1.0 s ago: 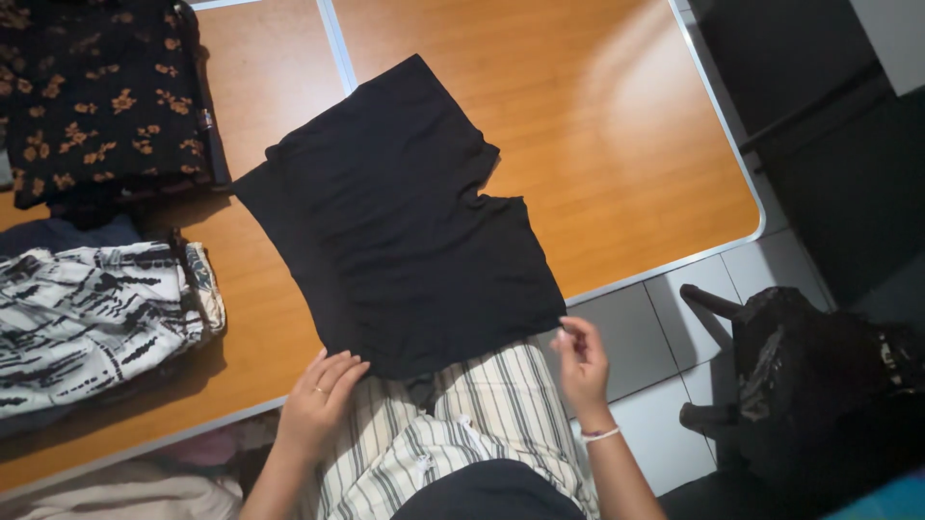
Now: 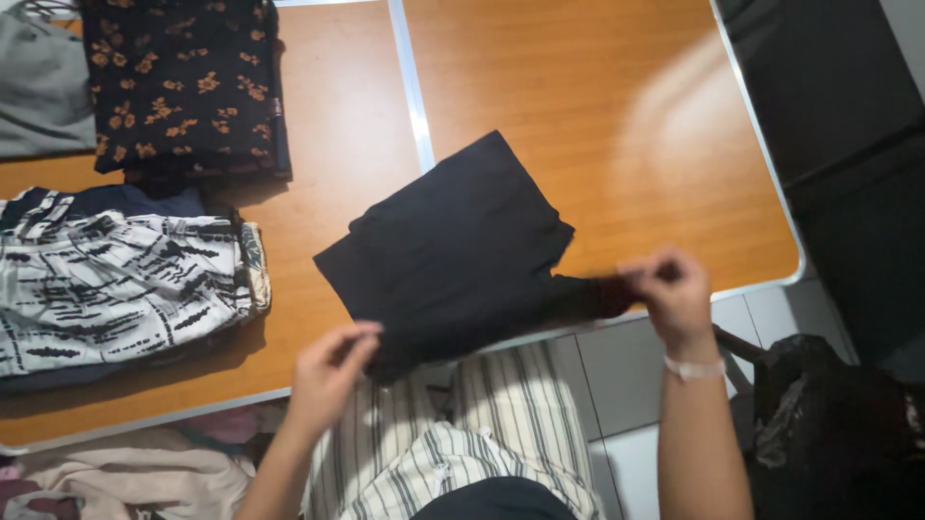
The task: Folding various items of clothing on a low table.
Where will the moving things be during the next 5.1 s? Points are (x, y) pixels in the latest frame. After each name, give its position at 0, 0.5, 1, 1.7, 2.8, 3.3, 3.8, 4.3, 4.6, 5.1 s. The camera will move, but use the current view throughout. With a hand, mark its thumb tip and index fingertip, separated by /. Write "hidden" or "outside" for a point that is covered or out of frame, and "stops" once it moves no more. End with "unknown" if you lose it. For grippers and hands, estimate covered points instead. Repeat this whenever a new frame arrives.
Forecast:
black shorts: (451, 253) (442, 242) (440, 216) (456, 223) (451, 228) (449, 229) (442, 227) stops
left hand: (370, 343)/(373, 330) (320, 270)/(311, 261) (361, 246)/(339, 218) (452, 274)/(432, 230) (529, 292)/(516, 243) (536, 265)/(527, 223) (469, 256)/(449, 214) (393, 265)/(360, 223) (400, 263)/(366, 223) (438, 260)/(419, 216)
right hand: (629, 277)/(645, 268) (516, 148)/(522, 130) (462, 156)/(470, 128) (604, 215)/(608, 214) (566, 224)/(576, 210) (568, 244)/(579, 247) (496, 237)/(513, 186) (383, 252)/(366, 209) (475, 168)/(483, 124) (498, 266)/(508, 218)

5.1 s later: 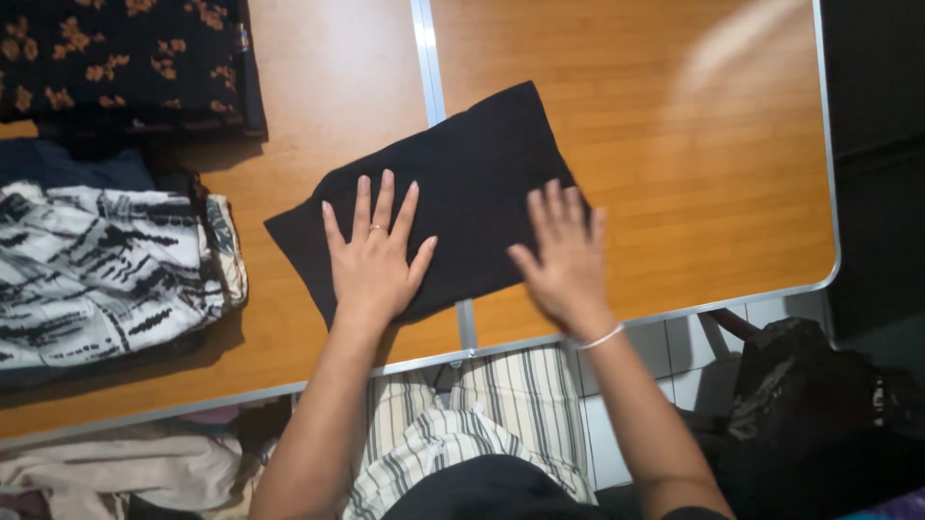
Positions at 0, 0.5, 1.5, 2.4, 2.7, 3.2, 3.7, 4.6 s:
black shorts: (438, 207) (454, 242) (460, 221) (461, 196) (452, 197) (456, 204) (453, 264) (440, 265)
left hand: (434, 242)/(413, 185) (407, 342)/(393, 290) (404, 268)/(395, 269) (437, 205)/(433, 162) (441, 211)/(405, 146) (383, 284)/(382, 253) (335, 230)/(345, 224) (409, 230)/(386, 175)
right hand: (504, 253)/(522, 196) (521, 252)/(525, 191) (553, 275)/(533, 255) (505, 183)/(512, 143) (470, 207)/(489, 143) (513, 282)/(517, 255) (562, 248)/(556, 234) (474, 258)/(490, 201)

